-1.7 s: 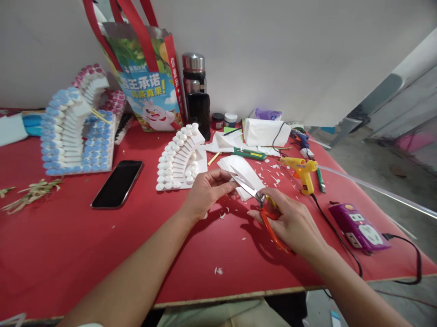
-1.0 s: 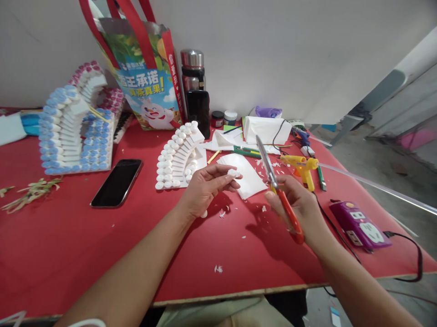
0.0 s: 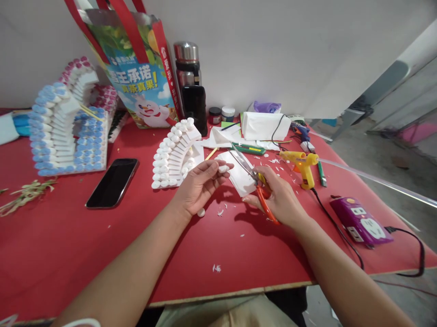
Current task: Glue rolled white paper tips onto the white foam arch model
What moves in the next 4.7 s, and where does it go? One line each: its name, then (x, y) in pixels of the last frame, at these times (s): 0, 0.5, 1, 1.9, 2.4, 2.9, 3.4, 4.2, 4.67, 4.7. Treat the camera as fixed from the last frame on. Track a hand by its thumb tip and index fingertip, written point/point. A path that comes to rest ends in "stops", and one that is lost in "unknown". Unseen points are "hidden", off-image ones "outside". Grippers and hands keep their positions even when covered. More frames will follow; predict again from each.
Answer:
scissors with red and yellow handles: (257, 179) (248, 183) (251, 184) (248, 186) (249, 185) (258, 178) (250, 184) stops
left hand: (222, 165)/(223, 165) (221, 166)/(218, 159) (228, 170)/(224, 166) stops
right hand: (241, 197)/(252, 176) (236, 205)/(245, 179) (238, 197)/(247, 182) (237, 198)/(245, 184) (241, 196)/(246, 183) (245, 191)/(253, 176) (238, 204)/(246, 177) (241, 197)/(247, 179) (246, 195)/(247, 178) (245, 195)/(246, 178)

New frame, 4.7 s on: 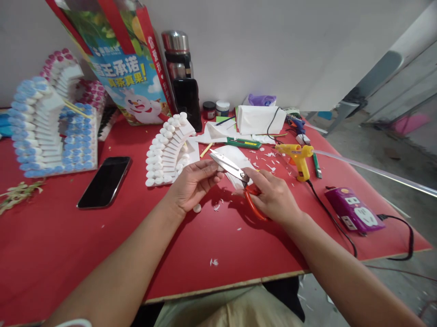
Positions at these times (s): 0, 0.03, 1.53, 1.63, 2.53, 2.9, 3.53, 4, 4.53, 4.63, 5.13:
scissors with red and yellow handles: (244, 179) (244, 179) (259, 167) (259, 167) (246, 176) (246, 176) (246, 176) (246, 176) (247, 177) (247, 177) (275, 171)
left hand: (220, 166)/(220, 165) (220, 166)/(220, 165) (221, 165)/(222, 154) (221, 165)/(222, 154) (214, 165)/(217, 156) (222, 168)/(224, 162) (224, 172)/(223, 163) (226, 169)/(224, 162) (223, 169)/(223, 162) (221, 168)/(221, 160) (215, 165)/(217, 157)
right hand: (241, 189)/(242, 172) (241, 189)/(241, 173) (246, 175)/(254, 165) (246, 175)/(254, 165) (237, 191)/(242, 166) (237, 190)/(242, 167) (236, 190)/(241, 168) (237, 189)/(241, 168) (238, 189)/(241, 172) (239, 187)/(242, 172) (272, 177)/(278, 174)

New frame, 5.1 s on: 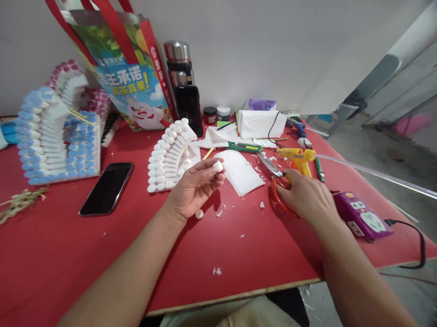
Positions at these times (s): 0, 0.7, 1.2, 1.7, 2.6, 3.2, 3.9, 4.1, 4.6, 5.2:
rolled white paper tip: (218, 167) (222, 171) (225, 174) (226, 173) (214, 163) (223, 170) stops
left hand: (218, 171)/(220, 162) (228, 174)/(225, 167) (231, 175)/(227, 170) (230, 174)/(224, 169) (215, 167)/(216, 158) (225, 172)/(225, 166) (229, 174)/(227, 168) stops
right hand: (275, 181)/(281, 178) (236, 170)/(226, 164) (234, 177)/(232, 177) (233, 174)/(236, 176) (242, 170)/(234, 172) (231, 172)/(227, 173) (231, 172)/(231, 176) (233, 166)/(236, 167) (237, 165)/(240, 166) (245, 156)/(247, 170)

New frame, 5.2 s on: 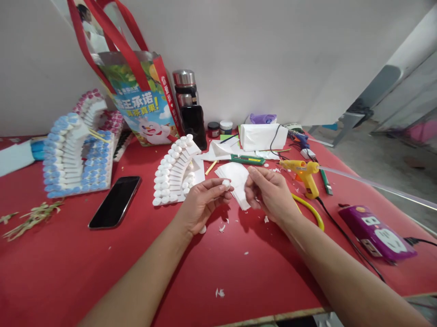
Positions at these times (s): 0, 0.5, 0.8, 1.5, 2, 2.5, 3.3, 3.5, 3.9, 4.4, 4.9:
yellow hot glue gun: (305, 170) (305, 170) (305, 170) (305, 170) (306, 171) (273, 168) (253, 185) stops
rolled white paper tip: (227, 183) (228, 185) (229, 187) (221, 181) (221, 182) (212, 176) (215, 179) stops
left hand: (230, 187)/(229, 183) (232, 189)/(229, 183) (234, 190)/(232, 184) (226, 185)/(224, 180) (225, 185)/(222, 180) (217, 178)/(212, 174) (220, 181)/(216, 175) stops
right hand: (246, 171)/(249, 184) (231, 186)/(232, 185) (233, 185)/(234, 190) (286, 197)/(287, 202) (294, 179)/(301, 186) (260, 176)/(256, 182) (244, 194)/(247, 206) (244, 194)/(247, 206) (243, 194)/(247, 207) (244, 194)/(253, 209) (244, 194)/(255, 211)

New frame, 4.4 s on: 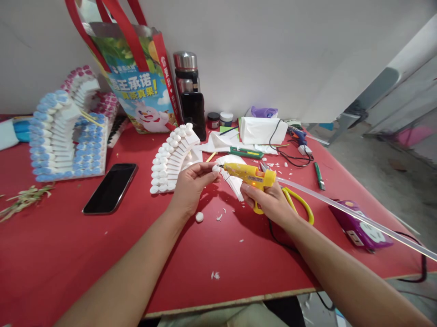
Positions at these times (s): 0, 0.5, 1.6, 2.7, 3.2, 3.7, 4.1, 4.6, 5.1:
yellow hot glue gun: (253, 176) (254, 176) (256, 175) (309, 171) stops
rolled white paper tip: (216, 169) (216, 168) (215, 167) (217, 168) (223, 171) (224, 172) (224, 173) (224, 175) (227, 178)
left hand: (220, 172)/(215, 166) (220, 172)/(216, 166) (221, 170)/(216, 164) (222, 170)/(219, 166) (225, 173)/(224, 170) (227, 176)/(225, 171) (228, 176)/(224, 172) (229, 178)/(227, 172) (232, 182)/(228, 175)
right hand: (242, 185)/(250, 200) (243, 185)/(252, 201) (245, 184)/(256, 202) (297, 181)/(307, 185) (291, 203)/(280, 193) (235, 176)/(228, 170) (236, 177)/(227, 172) (237, 178)/(228, 176) (237, 179)/(230, 179)

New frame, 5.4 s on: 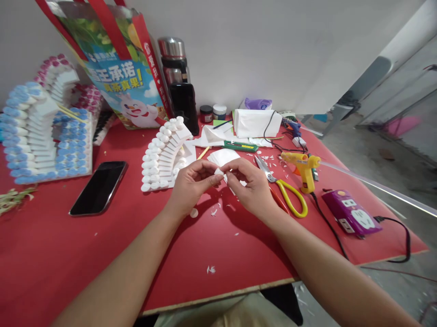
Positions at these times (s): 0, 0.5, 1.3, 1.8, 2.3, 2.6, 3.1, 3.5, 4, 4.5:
right hand: (229, 175)/(223, 174) (230, 172)/(227, 169) (230, 175)/(218, 172) (228, 173)/(223, 175) (227, 175)/(224, 176) (220, 175)/(223, 175) (222, 176)/(226, 174) (220, 177)/(225, 176) (220, 178)/(225, 178) (226, 170)/(226, 171)

